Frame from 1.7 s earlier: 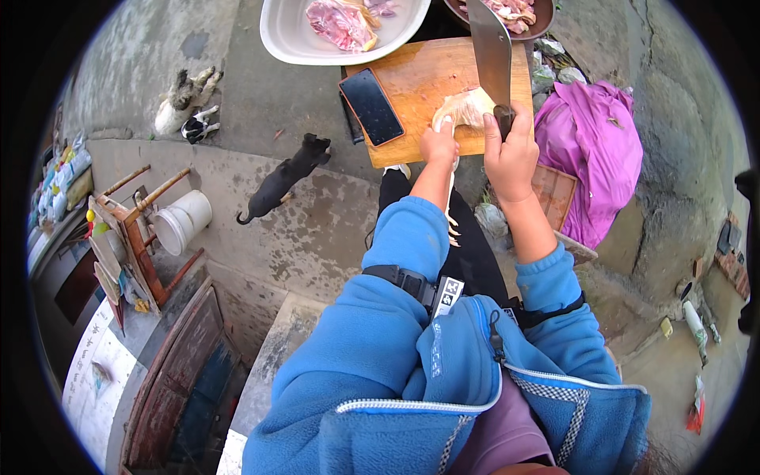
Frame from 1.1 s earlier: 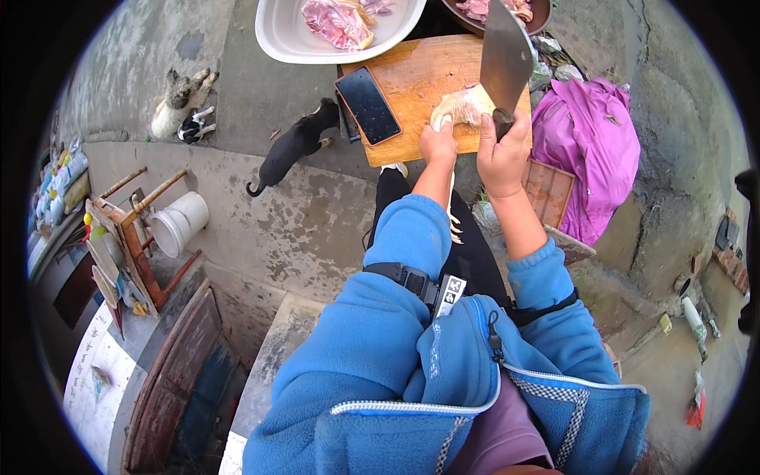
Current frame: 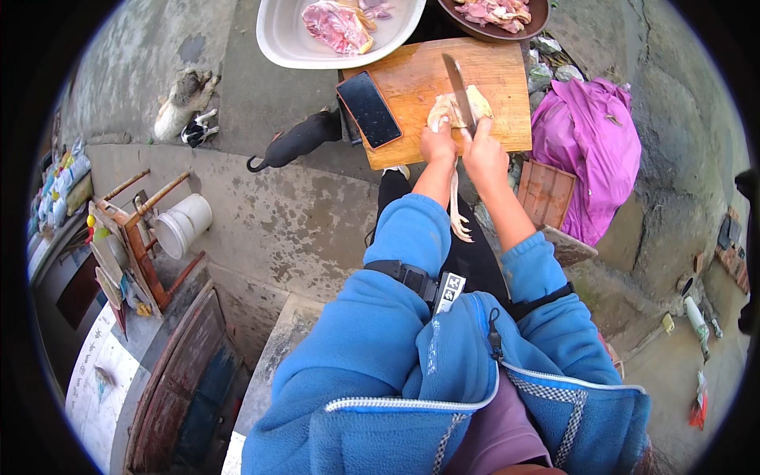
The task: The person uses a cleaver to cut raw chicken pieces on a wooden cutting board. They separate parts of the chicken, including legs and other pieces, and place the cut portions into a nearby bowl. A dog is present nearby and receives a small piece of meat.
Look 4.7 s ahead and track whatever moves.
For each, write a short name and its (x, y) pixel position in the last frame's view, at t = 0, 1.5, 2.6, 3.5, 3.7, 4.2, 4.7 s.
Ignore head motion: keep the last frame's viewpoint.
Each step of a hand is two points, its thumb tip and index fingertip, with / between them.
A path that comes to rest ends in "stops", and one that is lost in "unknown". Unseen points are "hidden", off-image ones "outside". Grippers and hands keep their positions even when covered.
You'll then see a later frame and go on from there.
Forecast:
steel cleaver: (461, 97) (452, 99) (454, 126) (484, 116) (507, 129) (523, 140) (490, 115)
chicken leg with foot: (441, 120) (438, 120) (428, 108) (366, 12) (348, 14) stops
raw chicken thigh piece: (477, 104) (475, 107) (464, 106) (464, 106) (464, 106) (468, 112) (462, 98)
left hand: (443, 119)/(440, 132) (439, 118)/(444, 133) (420, 105)/(431, 120) (331, 12)/(367, 14) (395, 27)/(399, 25) (467, 117)/(463, 93) (450, 114)/(440, 89)
right hand: (463, 133)/(482, 126) (457, 131)/(474, 128) (462, 159)/(478, 155) (489, 155)/(502, 146) (503, 167)/(517, 161) (515, 173)/(527, 169) (496, 153)/(509, 148)

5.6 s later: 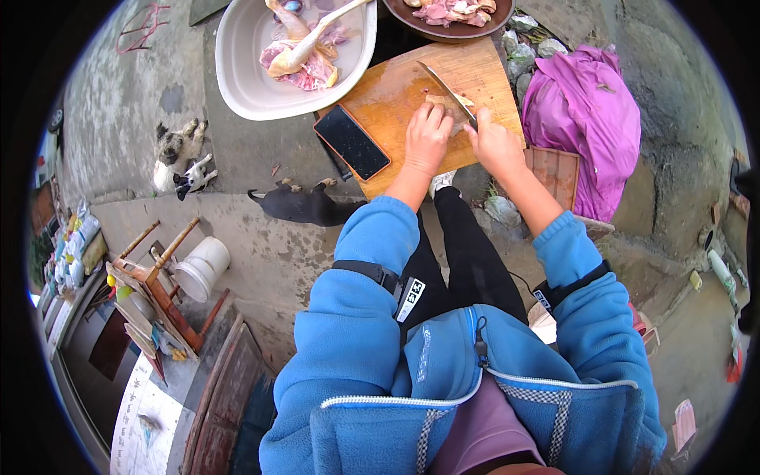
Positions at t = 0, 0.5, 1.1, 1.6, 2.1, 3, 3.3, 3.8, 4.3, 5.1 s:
steel cleaver: (450, 94) (459, 96) (484, 113) (460, 103) (465, 75) (470, 120) (471, 110) (444, 108) (444, 118) (453, 91)
raw chicken thigh piece: (446, 112) (450, 113) (449, 121) (443, 118) (443, 119) (440, 123) (435, 123) (431, 120) stops
left hand: (447, 123)/(450, 113) (448, 123)/(451, 113) (447, 129)/(441, 119) (443, 131)/(440, 120) (443, 135)/(438, 123) (440, 124)/(429, 115) (442, 135)/(428, 116) (437, 129)/(419, 113) (437, 129)/(420, 118) (434, 133)/(422, 120)
right hand: (466, 127)/(482, 117) (477, 131)/(493, 122) (496, 150)/(510, 142) (478, 144)/(493, 136) (472, 129)/(490, 120) (474, 164)/(489, 155) (473, 151)/(489, 145) (453, 150)/(470, 143) (459, 157)/(472, 147) (460, 141)/(477, 132)

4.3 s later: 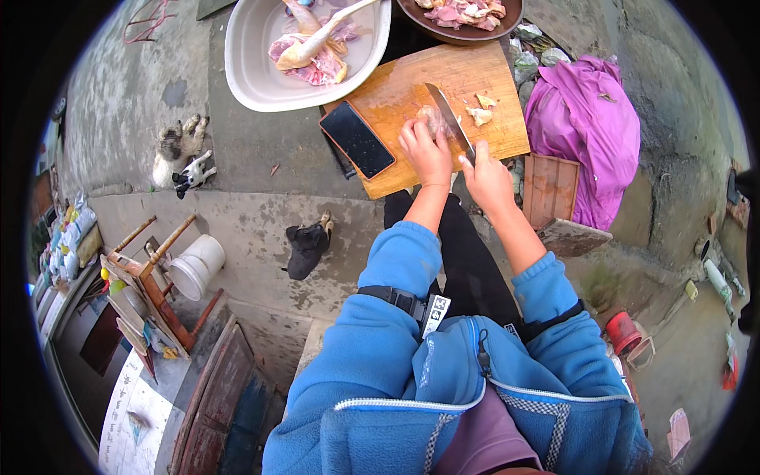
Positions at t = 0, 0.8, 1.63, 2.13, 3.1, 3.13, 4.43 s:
steel cleaver: (450, 120) (460, 93) (472, 106) (473, 110) (468, 89) (468, 87) (443, 104)
left hand: (442, 131)/(426, 119) (439, 135)/(428, 121) (437, 133)/(425, 120) (445, 133)/(434, 115) (447, 133)/(441, 125) (447, 133)/(441, 125) (444, 133)/(435, 127)
right hand: (463, 160)/(476, 150) (465, 143)/(482, 134) (471, 140)/(488, 135) (477, 148)/(493, 143) (474, 129)/(490, 118) (473, 131)/(490, 120) (452, 135)/(471, 128)

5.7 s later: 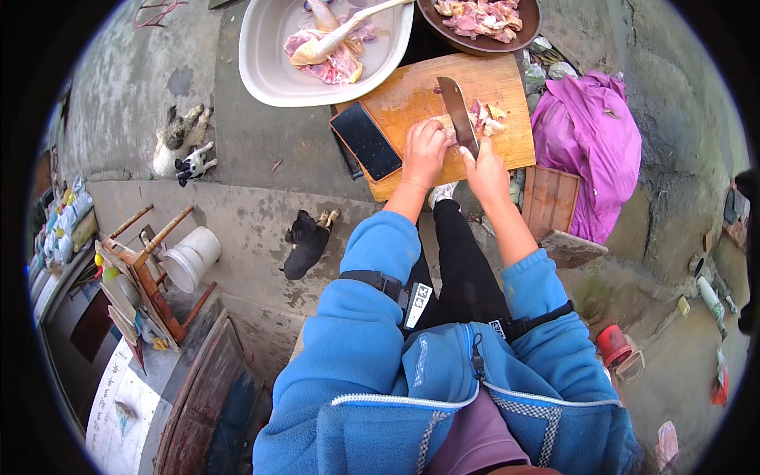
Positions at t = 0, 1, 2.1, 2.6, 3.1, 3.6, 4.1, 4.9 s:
steel cleaver: (457, 115) (510, 129) (462, 101) (474, 107) (523, 139) (500, 144) (537, 67) (478, 118)
raw chicken thigh piece: (445, 129) (448, 132) (448, 132) (448, 132) (461, 123) (453, 127) (453, 127) (458, 118)
handful of chopped chicken pieces: (487, 118) (487, 118) (487, 118) (487, 118) (487, 118) (501, 118) (485, 12) hidden
left hand: (449, 142)/(445, 135) (458, 107)/(450, 97) (444, 111)/(442, 109) (433, 102)/(426, 74) (463, 128)/(463, 95) (488, 138)/(491, 110) (490, 40)/(466, 10) (450, 132)/(443, 118)
right hand: (463, 149)/(480, 146) (507, 169)/(519, 166) (468, 138)/(483, 128) (479, 150)/(493, 142) (521, 181)/(533, 174) (501, 178)/(499, 175) (535, 112)/(532, 105) (495, 163)/(506, 150)

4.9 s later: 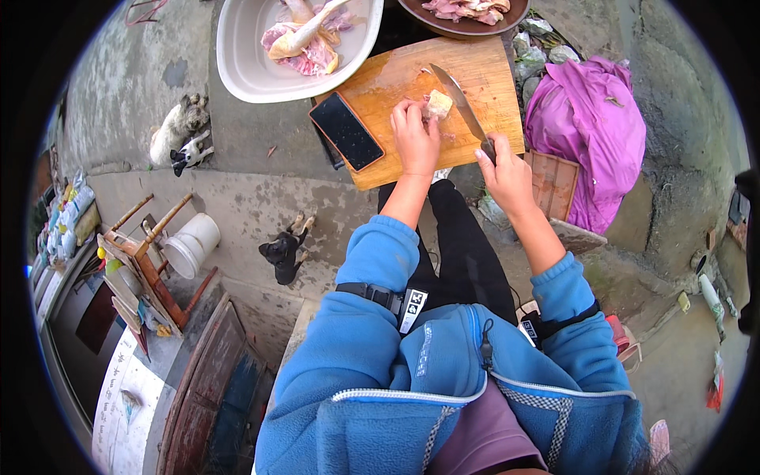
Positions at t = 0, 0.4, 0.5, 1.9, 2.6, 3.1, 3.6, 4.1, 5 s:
steel cleaver: (461, 104) (441, 101) (441, 99) (434, 94) (448, 111) (437, 101) (465, 110) (448, 109) (437, 106)
raw chicken thigh piece: (437, 106) (430, 110) (430, 110) (429, 109) (432, 111) (433, 115) (440, 115) (433, 118) (426, 121)
left hand: (433, 119)/(425, 105) (435, 120)/(433, 116) (436, 120)/(433, 116) (430, 117)/(427, 113) (435, 120)/(433, 115) (441, 129)/(437, 126) (431, 124)/(427, 111) (429, 129)/(423, 121) (427, 128)/(420, 124)
right hand: (479, 152)/(491, 138) (458, 139)/(473, 130) (457, 139)/(472, 129) (446, 131)/(463, 127) (463, 154)/(480, 147) (450, 143)/(467, 135) (473, 148)/(490, 141) (457, 148)/(475, 140) (450, 145)/(468, 142)

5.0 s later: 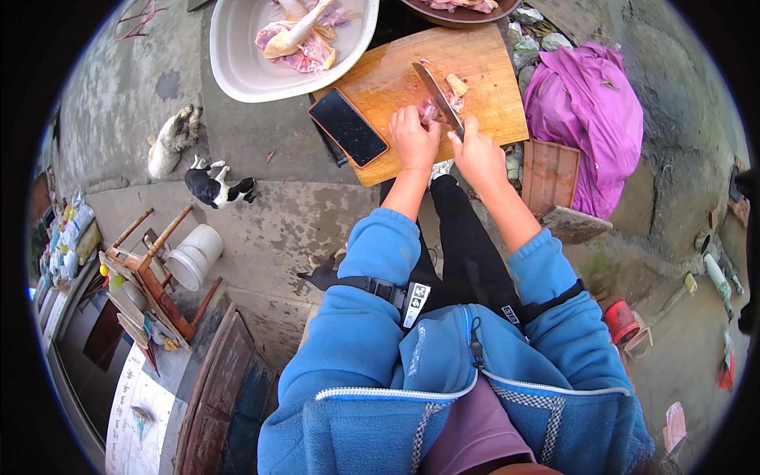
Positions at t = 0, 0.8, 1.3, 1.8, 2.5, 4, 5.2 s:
steel cleaver: (438, 97) (437, 103) (435, 100) (421, 92) (424, 101) (443, 95) (438, 106)
raw chicken thigh piece: (429, 112) (426, 109) (431, 109) (427, 109) (424, 117) (422, 104) (413, 97)
left hand: (429, 120)/(421, 117) (425, 116)/(420, 108) (424, 117)/(422, 116) (425, 117)/(422, 115) (423, 116)/(420, 116) (420, 111)/(414, 110) (415, 105)/(409, 100)
right hand: (454, 136)/(471, 132) (453, 143)/(470, 135) (448, 138)/(465, 126) (434, 133)/(454, 124) (436, 131)/(455, 122) (450, 129)/(468, 124) (451, 141)/(469, 136)

